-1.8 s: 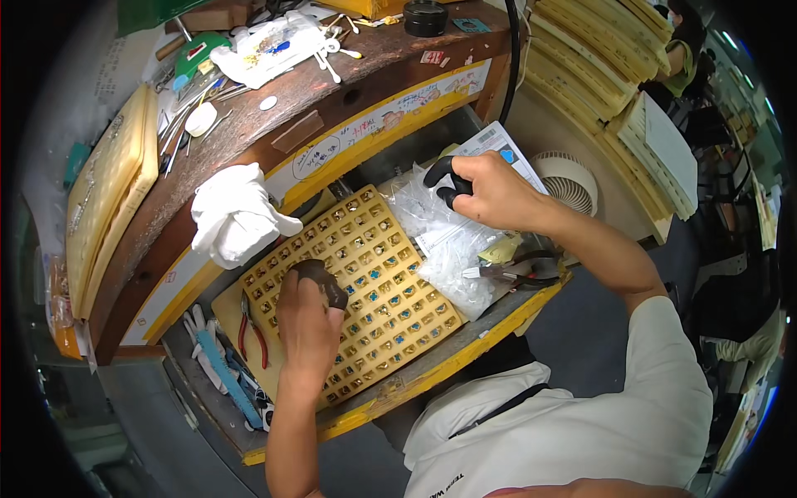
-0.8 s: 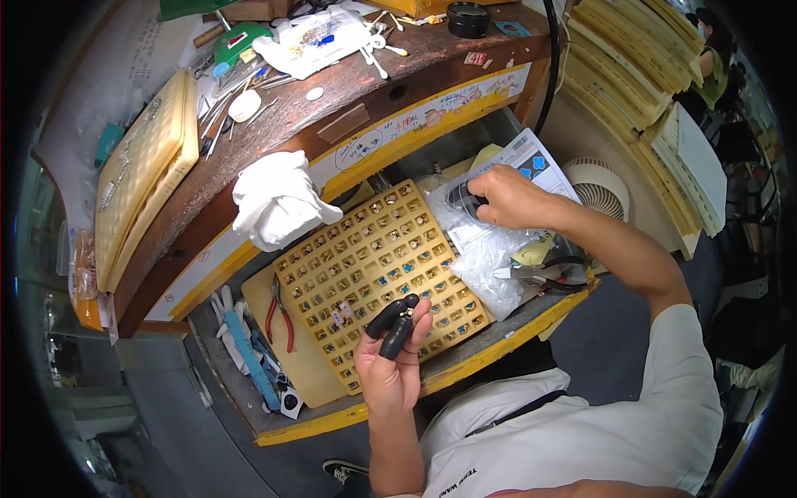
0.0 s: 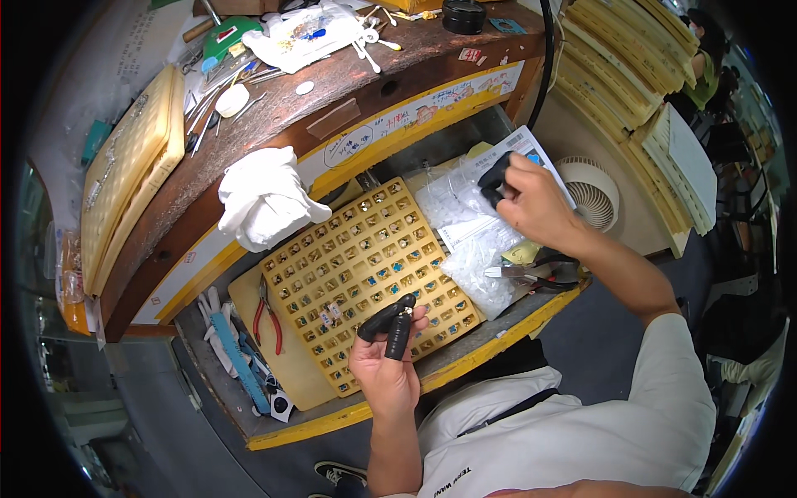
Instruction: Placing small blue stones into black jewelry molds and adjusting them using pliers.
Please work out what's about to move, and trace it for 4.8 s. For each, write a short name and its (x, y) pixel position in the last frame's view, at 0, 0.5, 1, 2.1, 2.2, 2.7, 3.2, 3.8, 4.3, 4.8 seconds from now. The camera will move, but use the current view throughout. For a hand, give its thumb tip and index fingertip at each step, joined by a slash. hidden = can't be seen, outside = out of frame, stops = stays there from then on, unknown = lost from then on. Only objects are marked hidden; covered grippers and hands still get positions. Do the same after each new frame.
small gold jewelry setting: (408, 310) (438, 321) (442, 325) (433, 324) (439, 323) (446, 324) (448, 323) (448, 324) (448, 325) (449, 332)
small pale stone: hidden (461, 280) (459, 281) (457, 303) (457, 308) (454, 319) (451, 322) (450, 324) (449, 325) (449, 332)
left hand: (401, 326)/(396, 308) (428, 334)/(420, 324) (435, 337)/(425, 325) (424, 338)/(414, 326) (429, 336)/(421, 324) (436, 338)/(428, 325) (438, 337)/(433, 322) (444, 337)/(439, 325) (438, 337)/(429, 324) (437, 341)/(431, 331)
right hand: (505, 201)/(511, 197) (477, 282)/(464, 279) (475, 281)/(461, 285) (466, 310)/(460, 297) (465, 319)/(460, 303) (464, 329)/(459, 311) (470, 326)/(457, 313) (481, 327)/(463, 323) (472, 324)/(459, 316) (475, 328)/(455, 323)

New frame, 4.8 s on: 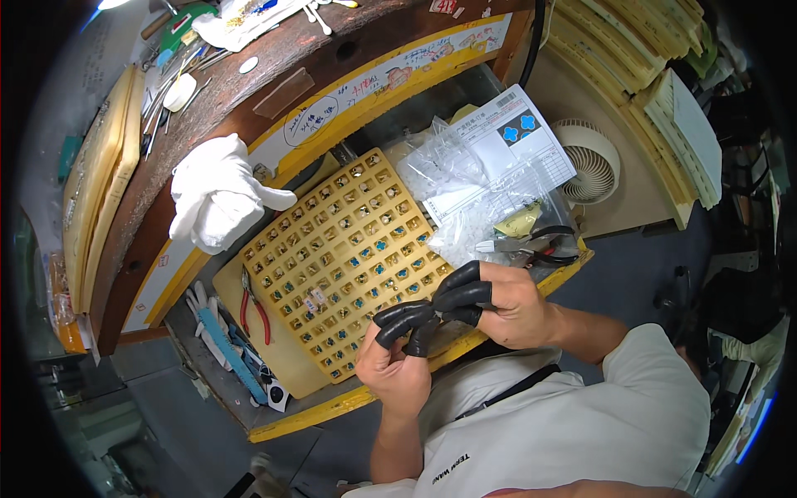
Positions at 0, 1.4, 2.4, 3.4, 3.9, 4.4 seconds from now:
black-handled pliers with white jaws: (528, 247) (528, 247) (445, 371) (445, 373) (450, 371) (460, 361)
small gold jewelry setting: (438, 315) (384, 322) (389, 335) (406, 344) (413, 342) (406, 327)
small pale stone: (438, 315) (384, 322) (389, 335) (406, 344) (413, 342) (406, 327)
left hand: (427, 324)/(420, 314) (390, 333)/(372, 318) (393, 355)/(373, 327) (400, 360)/(389, 335) (405, 359)/(397, 335) (410, 342)/(378, 315)
right hand: (468, 309)/(444, 307) (512, 278)/(510, 262) (467, 386)/(453, 406) (469, 388)/(463, 411) (467, 379)/(476, 410) (480, 367)/(472, 395)

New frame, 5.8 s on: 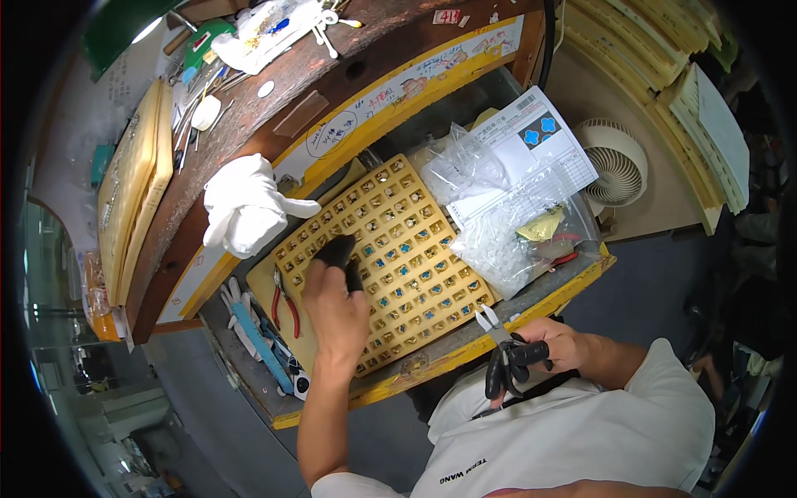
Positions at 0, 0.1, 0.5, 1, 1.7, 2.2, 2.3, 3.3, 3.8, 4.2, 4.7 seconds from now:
black-handled pliers with white jaws: (504, 342) (514, 339) (567, 239) stops
small gold jewelry setting: hidden hidden hidden hidden hidden hidden hidden hidden (418, 261) (432, 288) (452, 296)
left hand: (345, 288)/(345, 270) (337, 289)/(335, 280) (338, 284)/(325, 271) (351, 285)/(341, 276) (414, 231)/(415, 222) (433, 195)/(429, 196) (433, 195)/(429, 196) (418, 198)/(413, 198) (413, 270)/(406, 250) (429, 301)/(420, 285) (447, 313)/(430, 297)
right hand: (521, 357)/(508, 380) (534, 353)/(520, 375) (584, 267)/(593, 260) (524, 181)/(523, 175) (496, 181)/(495, 170) (491, 183)/(495, 173) (500, 181)/(505, 173) (485, 188)/(486, 176) (520, 183)/(526, 180) (552, 191)/(542, 171) (484, 282)/(472, 280)

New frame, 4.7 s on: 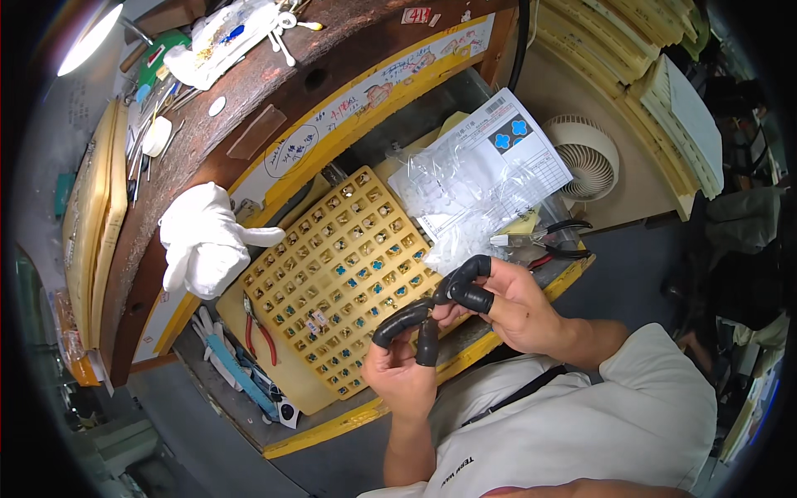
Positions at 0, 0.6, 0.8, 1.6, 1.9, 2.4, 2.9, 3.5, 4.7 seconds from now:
left hand: (428, 329)/(408, 314) (429, 330)/(414, 315) (429, 332)/(414, 316) (432, 330)/(418, 316) (432, 328)/(416, 317) (425, 331)/(411, 321) (422, 333)/(417, 322) (419, 336)/(422, 319) (417, 341)/(421, 324)
right hand: (464, 296)/(450, 295) (462, 293)/(449, 295) (463, 297)/(452, 295) (452, 316)/(444, 301) (446, 324)/(436, 307) (448, 321)/(438, 305) (451, 318)/(443, 303) (454, 318)/(441, 310) (462, 318)/(442, 315)

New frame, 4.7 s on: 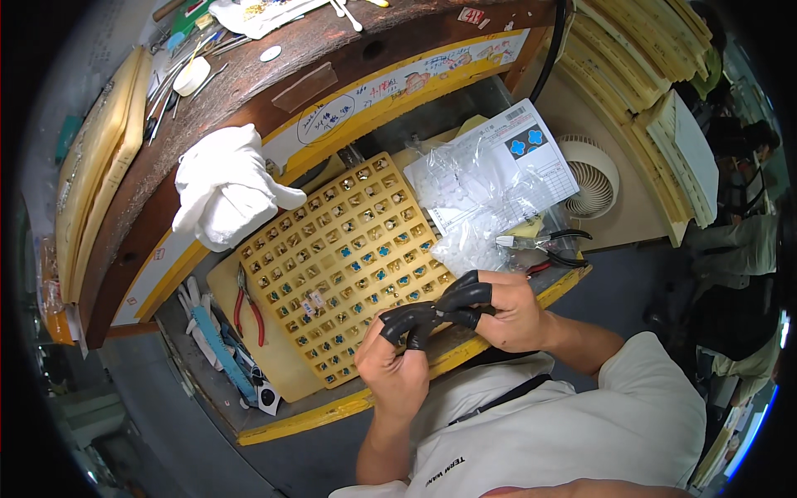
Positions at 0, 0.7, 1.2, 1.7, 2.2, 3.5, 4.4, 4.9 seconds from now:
black-handled pliers with white jaws: (544, 243) (544, 243) (544, 243) (550, 243) (465, 364) (440, 360) (460, 325) (458, 317)
small gold jewelry setting: (440, 312) (440, 312) (399, 324) (401, 316) (402, 318) (404, 325) (379, 311) (376, 307)
small pale stone: (440, 312) (440, 312) (399, 324) (401, 316) (402, 318) hidden (379, 311) (376, 307)
left hand: (415, 332)/(423, 314) (423, 332)/(428, 319) (398, 332)/(384, 324) (385, 334)/(386, 312) (392, 331)/(389, 303) (398, 344)/(396, 318) (371, 331)/(360, 296) (366, 330)/(358, 298)
right hand: (463, 312)/(446, 306) (455, 315)/(448, 298) (521, 290)/(527, 273) (571, 275)/(573, 261) (495, 379)/(468, 389) (458, 370)/(457, 397) (481, 340)/(454, 355) (479, 333)/(462, 350)

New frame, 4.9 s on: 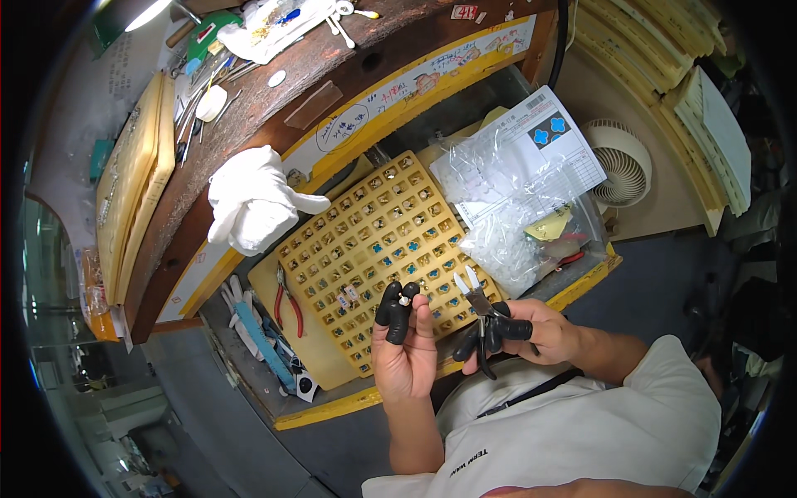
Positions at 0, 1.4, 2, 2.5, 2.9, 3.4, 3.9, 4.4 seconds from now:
black-handled pliers with white jaws: (483, 310) (456, 354) (465, 363) (468, 366) (466, 365) (488, 364) (557, 237) (562, 239)
small gold jewelry setting: (405, 300) (415, 315) (426, 332) (427, 340) (420, 336) hidden hidden hidden
small pale stone: (405, 300) (415, 315) (426, 332) (427, 340) hidden hidden hidden hidden
left hand: (395, 322)/(388, 291) (414, 333)/(400, 317) (426, 344)/(416, 316) (422, 354)/(421, 329) (412, 346)/(407, 324) (340, 297)/(338, 291) (331, 293)/(331, 293) (350, 282)/(342, 273)
right hand: (503, 326)/(486, 342) (482, 360)/(460, 385) (487, 367)/(482, 391) (489, 379)/(487, 394) (491, 373)/(476, 392) (508, 375)/(492, 387) (578, 264)/(586, 256) (555, 192)/(562, 185)

